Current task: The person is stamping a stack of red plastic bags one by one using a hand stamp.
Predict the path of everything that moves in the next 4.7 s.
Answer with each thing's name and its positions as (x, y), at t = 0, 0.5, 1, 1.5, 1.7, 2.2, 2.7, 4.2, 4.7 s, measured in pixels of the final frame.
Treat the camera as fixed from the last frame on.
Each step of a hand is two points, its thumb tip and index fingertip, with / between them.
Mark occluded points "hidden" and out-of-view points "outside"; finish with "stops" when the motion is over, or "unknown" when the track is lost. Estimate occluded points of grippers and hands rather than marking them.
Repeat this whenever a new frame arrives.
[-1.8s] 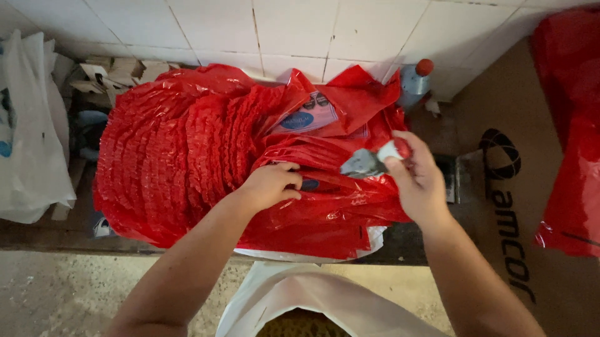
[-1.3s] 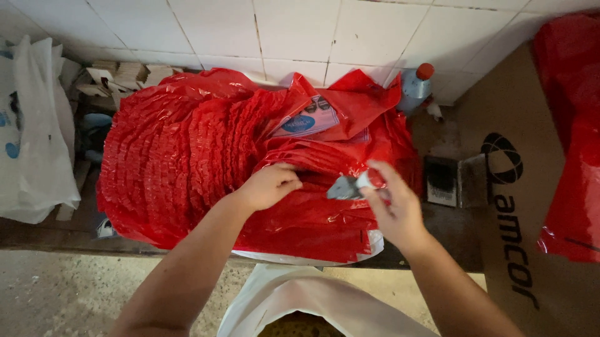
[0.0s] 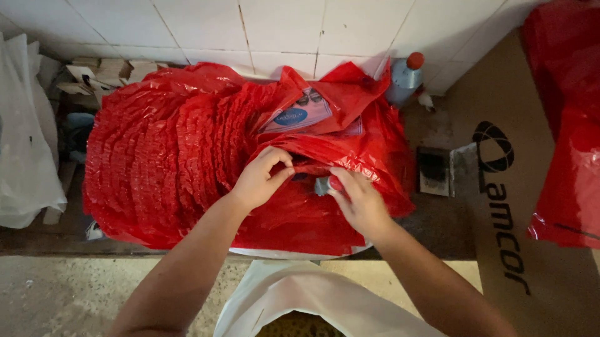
hand stamp with red and white handle: (328, 185) (324, 175) (362, 162) (472, 146) (460, 148) (427, 146) (341, 164) (326, 183) (361, 147)
left hand: (293, 172)/(292, 166) (288, 178)/(290, 178) (289, 206)/(294, 180) (292, 184)/(292, 181) (292, 173)/(288, 172) (301, 201)/(301, 161) (297, 206)/(296, 195) (286, 168)/(283, 169) (292, 186)/(289, 183)
right hand: (331, 193)/(332, 170) (324, 180)/(324, 154) (374, 164)/(382, 139) (477, 154)/(492, 129) (463, 151)/(478, 131) (443, 148)/(459, 127) (350, 168)/(353, 139) (335, 189)/(336, 164) (379, 148)/(387, 120)

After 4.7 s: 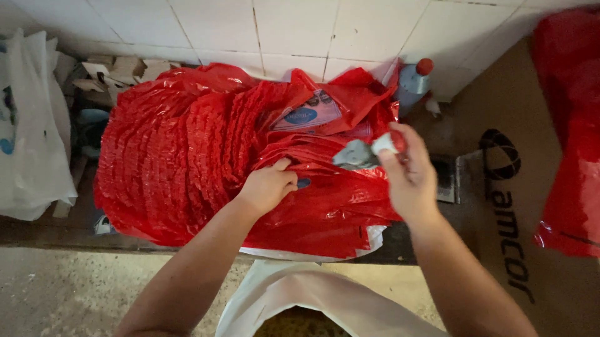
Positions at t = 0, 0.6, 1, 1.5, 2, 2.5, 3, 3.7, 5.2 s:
hand stamp with red and white handle: (368, 151) (365, 176) (324, 179) (351, 175) (342, 166) (468, 154) (459, 156) (323, 180) (325, 187)
left hand: (298, 188)/(295, 185) (297, 183)/(297, 183) (298, 189)/(298, 180) (292, 175)/(293, 173) (293, 218)/(296, 196) (295, 201)/(292, 198) (300, 197)/(291, 178) (292, 212)/(296, 190) (283, 167)/(284, 169)
right hand: (386, 152)/(395, 125) (378, 177)/(383, 149) (326, 185)/(328, 163) (363, 177)/(365, 148) (349, 163)/(352, 138) (475, 158)/(490, 136) (470, 159)/(482, 140) (327, 186)/(326, 163) (330, 194)/(328, 167)

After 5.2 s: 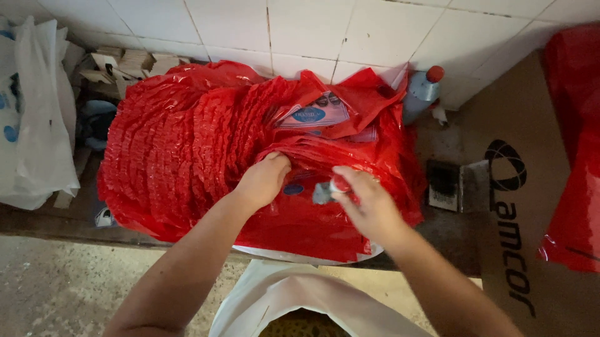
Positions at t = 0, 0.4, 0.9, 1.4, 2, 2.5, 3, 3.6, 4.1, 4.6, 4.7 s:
hand stamp with red and white handle: (330, 189) (334, 164) (337, 189) (360, 161) (464, 167) (462, 158) (319, 179) (320, 185) (365, 161) (312, 175) (323, 167)
left hand: (289, 167)/(289, 169) (291, 203)/(290, 191) (286, 172)/(283, 174) (291, 201)/(291, 188) (292, 177)/(284, 176) (306, 188)/(297, 171) (283, 192)/(292, 180) (285, 168)/(286, 166) (292, 192)/(288, 189) (294, 186)/(294, 180) (287, 198)/(292, 186)
right hand: (335, 197)/(335, 170) (341, 165)/(345, 139) (341, 193)/(343, 167) (373, 164)/(377, 137) (472, 174)/(486, 154) (471, 162)/(488, 143) (321, 185)/(322, 162) (322, 192)/(323, 170) (379, 162)/(385, 132) (315, 180)/(313, 156) (327, 166)/(330, 141)

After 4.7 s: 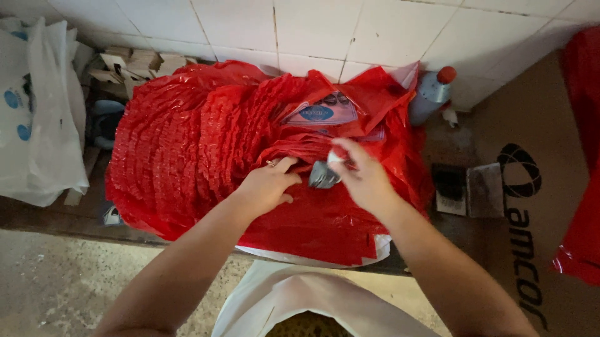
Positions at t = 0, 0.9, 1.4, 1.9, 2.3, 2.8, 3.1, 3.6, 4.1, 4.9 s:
hand stamp with red and white handle: (328, 168) (314, 177) (349, 156) (319, 180) (318, 184) (319, 191) (318, 196) (319, 184) (460, 164) (465, 169)
left hand: (291, 198)/(297, 187) (290, 169)/(290, 165) (291, 172)/(293, 173) (287, 161)/(287, 162) (288, 177)/(292, 180) (300, 178)/(296, 176) (301, 175)/(300, 170) (292, 170)/(292, 167) (300, 178)/(304, 168) (275, 170)/(298, 157)
right hand: (332, 168)/(336, 142) (314, 184)/(315, 161) (364, 153)/(370, 121) (321, 186)/(321, 163) (320, 190)/(320, 169) (320, 199)/(321, 179) (320, 205)/(322, 188) (320, 190)/(321, 167) (474, 173)/(495, 153) (472, 175)/(483, 156)

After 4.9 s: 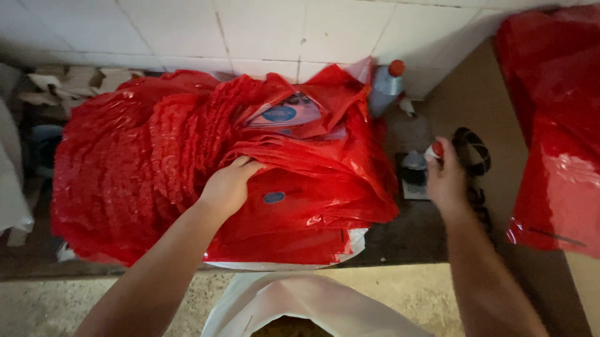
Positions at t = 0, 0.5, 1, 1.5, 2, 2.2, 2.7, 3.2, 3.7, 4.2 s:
hand stamp with red and white handle: (424, 156) (383, 143) (281, 164) (358, 171) (308, 200) (289, 192) (351, 176) (332, 191) (302, 181) (443, 152)
left hand: (241, 180)/(264, 164) (243, 173)/(260, 160) (251, 220)/(254, 197) (255, 216)/(252, 205) (247, 178)/(247, 176) (251, 184)/(250, 175) (267, 211)/(264, 202) (259, 183)/(260, 185) (265, 230)/(266, 207) (262, 198)/(257, 198)
right hand: (431, 162)/(439, 142) (396, 145)/(406, 117) (286, 166)/(287, 138) (375, 173)/(380, 149) (317, 206)/(316, 179) (292, 199)/(290, 175) (367, 177)/(373, 151) (345, 192)/(348, 166) (307, 177)/(307, 151) (454, 158)/(462, 132)

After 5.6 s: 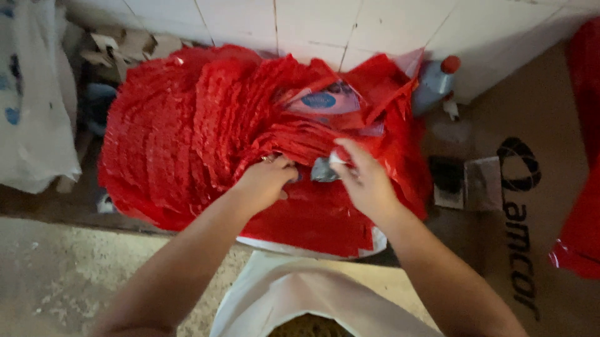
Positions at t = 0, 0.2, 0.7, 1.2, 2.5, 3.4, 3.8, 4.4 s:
hand stamp with red and white handle: (328, 165) (368, 148) (321, 185) (373, 152) (369, 176) (478, 145) (467, 163) (405, 159)
left hand: (286, 198)/(293, 181) (293, 186)/(290, 181) (288, 168)/(287, 165) (292, 190)/(287, 185) (290, 166)/(286, 170) (291, 195)/(289, 185) (292, 175)/(287, 175) (287, 160)/(282, 162)
right hand: (333, 165)/(337, 139) (381, 153)/(393, 122) (323, 192)/(324, 167) (392, 153)/(400, 125) (382, 177)/(390, 147) (493, 156)/(510, 125) (472, 171)/(486, 149) (422, 161)/(434, 136)

